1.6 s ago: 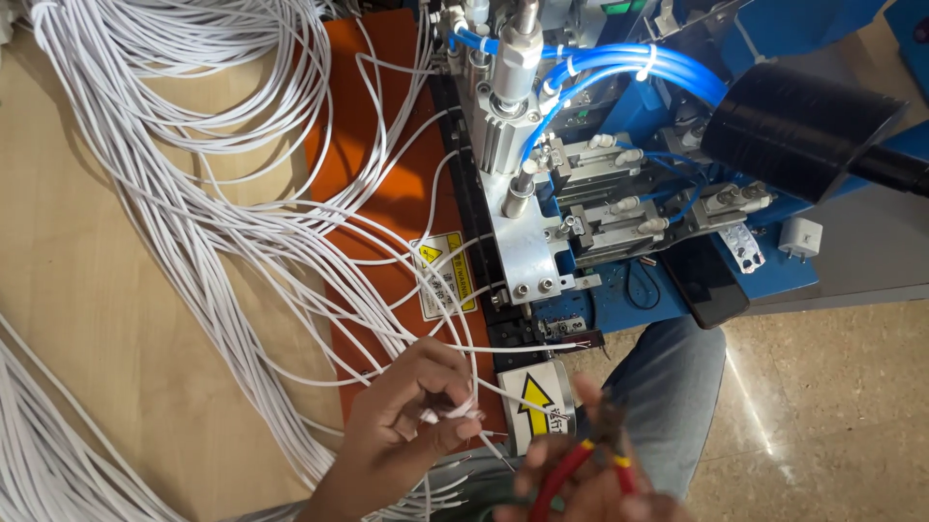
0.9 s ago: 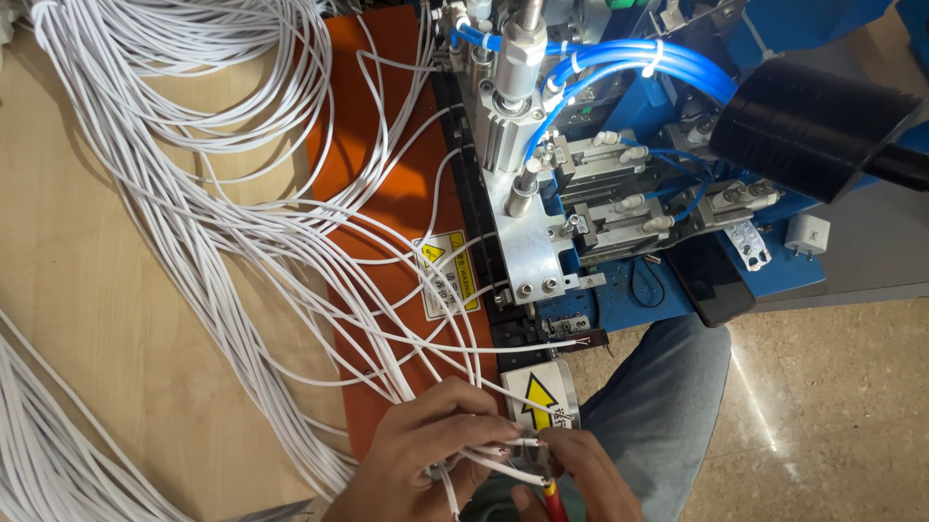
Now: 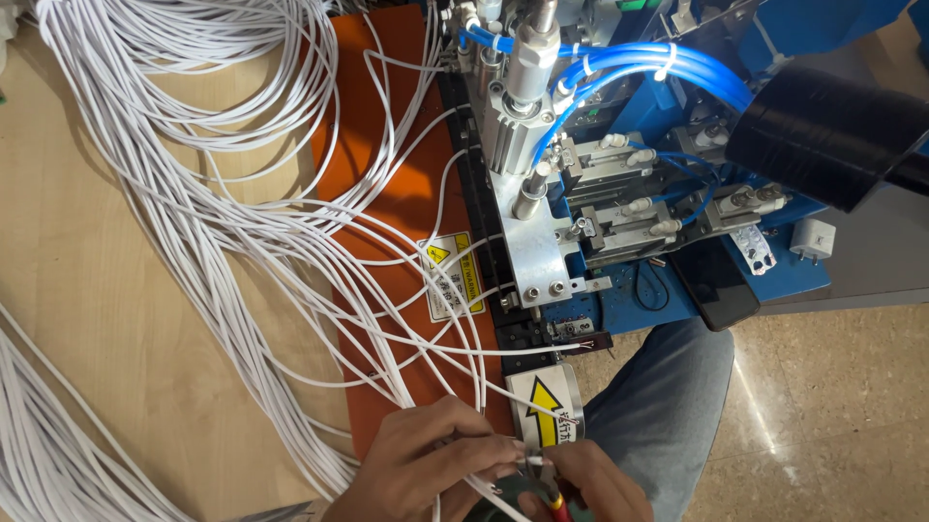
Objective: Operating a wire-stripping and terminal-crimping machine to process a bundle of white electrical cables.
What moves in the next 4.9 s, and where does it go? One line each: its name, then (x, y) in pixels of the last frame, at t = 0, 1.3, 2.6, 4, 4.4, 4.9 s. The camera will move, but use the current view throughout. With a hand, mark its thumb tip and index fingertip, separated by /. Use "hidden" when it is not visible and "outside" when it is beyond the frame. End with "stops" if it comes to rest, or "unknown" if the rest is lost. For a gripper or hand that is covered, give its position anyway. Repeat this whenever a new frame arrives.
red and yellow wire cutters: (553, 496) (548, 512) hidden (602, 496) (555, 495) (551, 496)
small bunch of white cables: (467, 473) (459, 498) (378, 430) (473, 465) (467, 474) (478, 478)
left hand: (509, 476)/(514, 441) (489, 509)/(496, 484) (470, 458)/(418, 503) (495, 469)/(491, 438) (491, 462)/(509, 424) (512, 471)/(513, 440)
right hand: (531, 475)/(547, 441) (530, 486)/(539, 460) unknown

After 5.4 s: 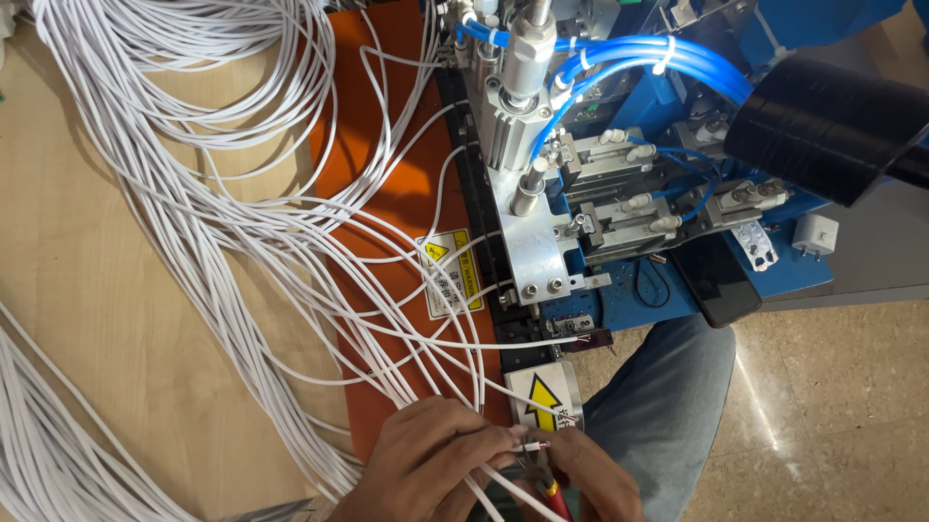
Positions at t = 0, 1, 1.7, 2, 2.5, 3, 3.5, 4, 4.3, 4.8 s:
red and yellow wire cutters: (550, 487) (555, 500) (553, 502) (544, 502) (557, 502) (660, 474) (648, 491) (674, 481) (586, 497) (580, 494)
small bunch of white cables: (479, 471) (477, 484) (491, 489) (483, 499) (491, 500) (501, 468) (503, 464) (517, 468) stops
left hand: (508, 464)/(507, 434) (494, 490)/(499, 461) (512, 505)/(500, 465) (519, 479)/(463, 485) (532, 482)/(464, 490) (534, 496)/(516, 454) (506, 470)/(524, 432) (545, 478)/(566, 447) (527, 474)/(551, 433) (528, 478)/(548, 436)
right hand: (527, 470)/(529, 425) (525, 474)/(530, 440) (535, 474)/(531, 452) (537, 487)/(532, 469) (547, 498)/(549, 456) (595, 480)/(615, 440) (581, 481)/(600, 443) (609, 475)/(621, 447) (550, 482)/(554, 430) (547, 469)/(558, 397)

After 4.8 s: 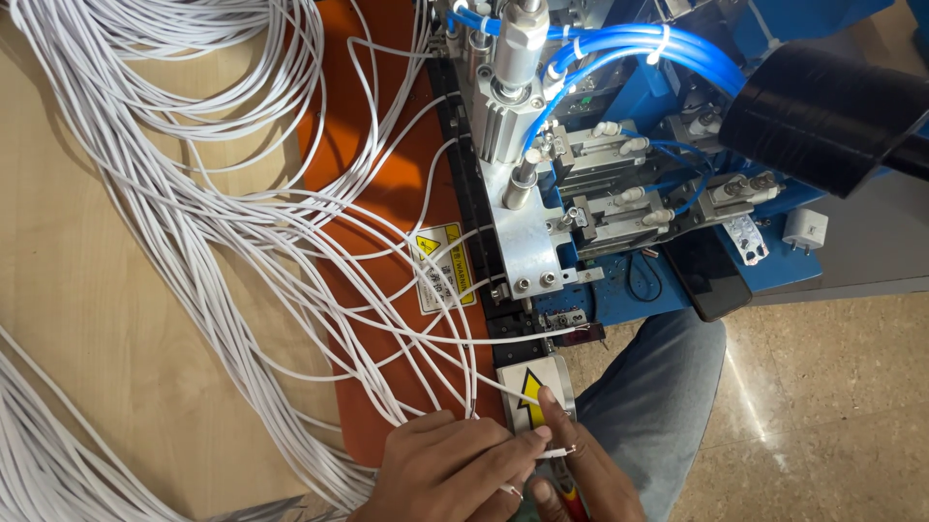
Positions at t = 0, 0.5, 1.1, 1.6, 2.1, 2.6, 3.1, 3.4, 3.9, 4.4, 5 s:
red and yellow wire cutters: (568, 492) (567, 490) (570, 507) (567, 509) (550, 500) (658, 461) (659, 480) (609, 497) (559, 495) (557, 492) (564, 489)
small bunch of white cables: (505, 471) (501, 472) (496, 488) (495, 490) (488, 498) (480, 495) (514, 455) (507, 437) (504, 442) (505, 451) (509, 450)
left hand: (516, 477)/(536, 435) (538, 478)/(539, 440) (521, 512)/(521, 475) (517, 514)/(512, 490) (503, 481)/(469, 486) (539, 469)/(457, 490) (524, 475)/(537, 438) (520, 459)/(535, 403) (513, 453)/(539, 417) (524, 459)/(539, 430) (534, 463)/(535, 424)
right hand: (535, 467)/(546, 395) (536, 461)/(540, 404) (541, 472)/(545, 413) (531, 475)/(535, 424) (519, 485)/(514, 447) (603, 482)/(602, 431) (607, 467)/(611, 431) (567, 484)/(580, 431) (524, 475)/(540, 424) (524, 469)/(532, 413) (534, 463)/(540, 415)

